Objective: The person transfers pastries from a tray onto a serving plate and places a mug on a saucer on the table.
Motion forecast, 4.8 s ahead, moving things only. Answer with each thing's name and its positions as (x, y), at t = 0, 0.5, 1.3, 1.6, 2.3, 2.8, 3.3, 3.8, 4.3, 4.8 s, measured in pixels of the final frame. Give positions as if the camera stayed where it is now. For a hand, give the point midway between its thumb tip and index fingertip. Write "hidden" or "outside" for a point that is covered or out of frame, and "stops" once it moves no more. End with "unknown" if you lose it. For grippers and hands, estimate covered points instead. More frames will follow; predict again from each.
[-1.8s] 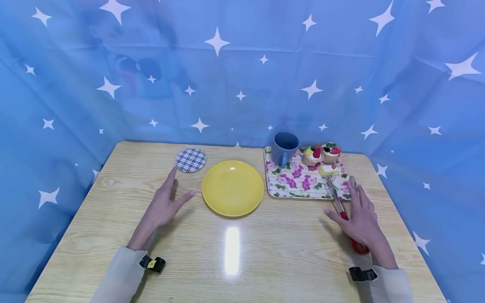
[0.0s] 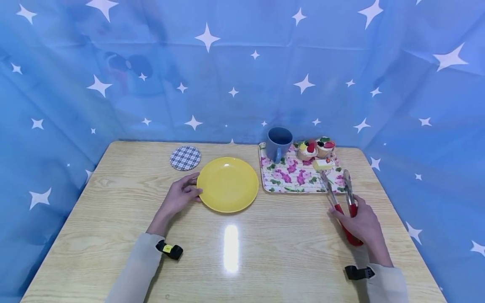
metal tongs with red handles: (344, 205) (343, 206) (345, 205) (343, 203) (342, 194) (339, 191) (339, 191) (338, 192) (335, 193) (330, 195)
small yellow rectangular cake slice: (324, 164) (324, 164) (324, 164) (324, 164) (324, 164) (324, 164) (324, 164) (323, 164) (319, 166) (312, 166)
right hand: (351, 203) (353, 207) (353, 204) (352, 201) (349, 192) (348, 190) (347, 190) (345, 190) (342, 191) (335, 194)

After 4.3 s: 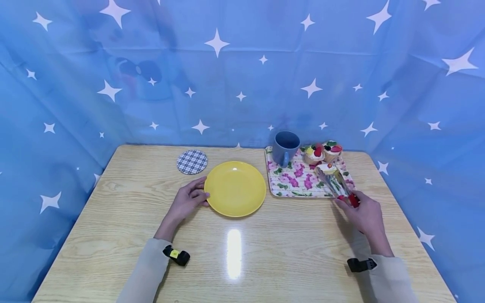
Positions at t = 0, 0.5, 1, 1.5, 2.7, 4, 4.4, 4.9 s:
metal tongs with red handles: (345, 197) (340, 199) (332, 200) (327, 201) (315, 205) (297, 202) (291, 201) (283, 200)
small yellow rectangular cake slice: (327, 169) (320, 170) (311, 171) (305, 172) (291, 176) (271, 174) (264, 174) (255, 174)
right hand: (351, 195) (343, 198) (336, 199) (331, 200) (318, 204) (300, 204) (293, 202) (284, 202)

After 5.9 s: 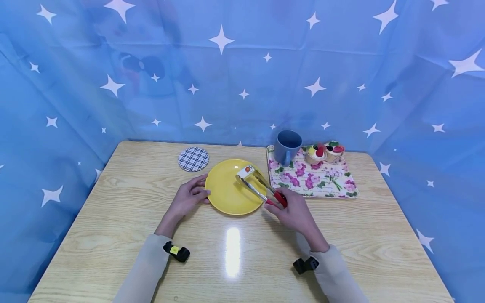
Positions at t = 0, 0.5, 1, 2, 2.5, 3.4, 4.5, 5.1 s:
metal tongs with red handles: (274, 198) (268, 197) (263, 195) (255, 192) (254, 191) (254, 192) (258, 192) (261, 191)
small yellow rectangular cake slice: (246, 172) (240, 172) (236, 171) (228, 171) stops
right hand: (275, 199) (269, 200) (265, 197) (258, 194) (257, 193) (257, 194) (261, 193) (264, 192)

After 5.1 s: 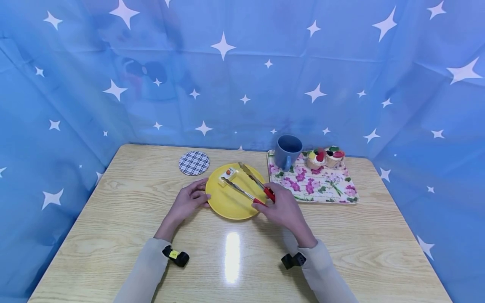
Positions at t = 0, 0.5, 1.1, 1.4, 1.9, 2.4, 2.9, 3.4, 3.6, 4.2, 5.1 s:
metal tongs with red handles: (261, 195) (267, 192) (278, 189) (285, 187) (293, 186) (303, 185) (311, 187) (321, 189) (324, 189) (330, 192) (335, 194)
right hand: (264, 196) (269, 193) (280, 189) (287, 188) (296, 185) (305, 185) (314, 186) (324, 188) (328, 189) (334, 192) (339, 194)

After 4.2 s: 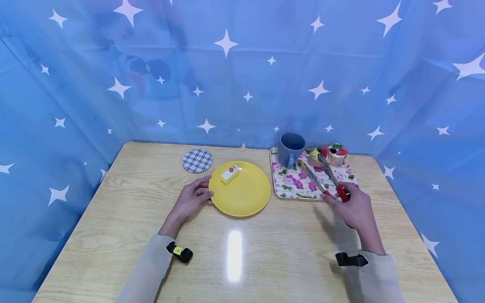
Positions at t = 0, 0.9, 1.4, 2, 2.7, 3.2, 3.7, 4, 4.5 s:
metal tongs with red handles: (333, 189) (339, 191) (342, 192) (343, 190) (340, 185) (337, 182) stops
right hand: (337, 189) (343, 191) (347, 192) (349, 191) (345, 185) (342, 182) stops

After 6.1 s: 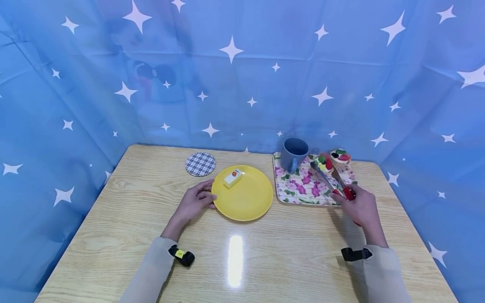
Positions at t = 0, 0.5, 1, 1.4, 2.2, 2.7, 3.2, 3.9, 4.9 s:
metal tongs with red handles: (341, 190) (342, 192) (342, 193) (341, 194) (339, 194) (334, 192) (329, 192) (313, 190) (298, 191)
round tart with yellow, red and green fruit: (323, 164) (322, 164) (322, 164) (321, 163) (316, 162) (310, 161) (303, 160) (287, 161) (271, 164)
right hand: (345, 190) (345, 191) (345, 192) (345, 192) (341, 192) (338, 191) (331, 191) (315, 189) (298, 193)

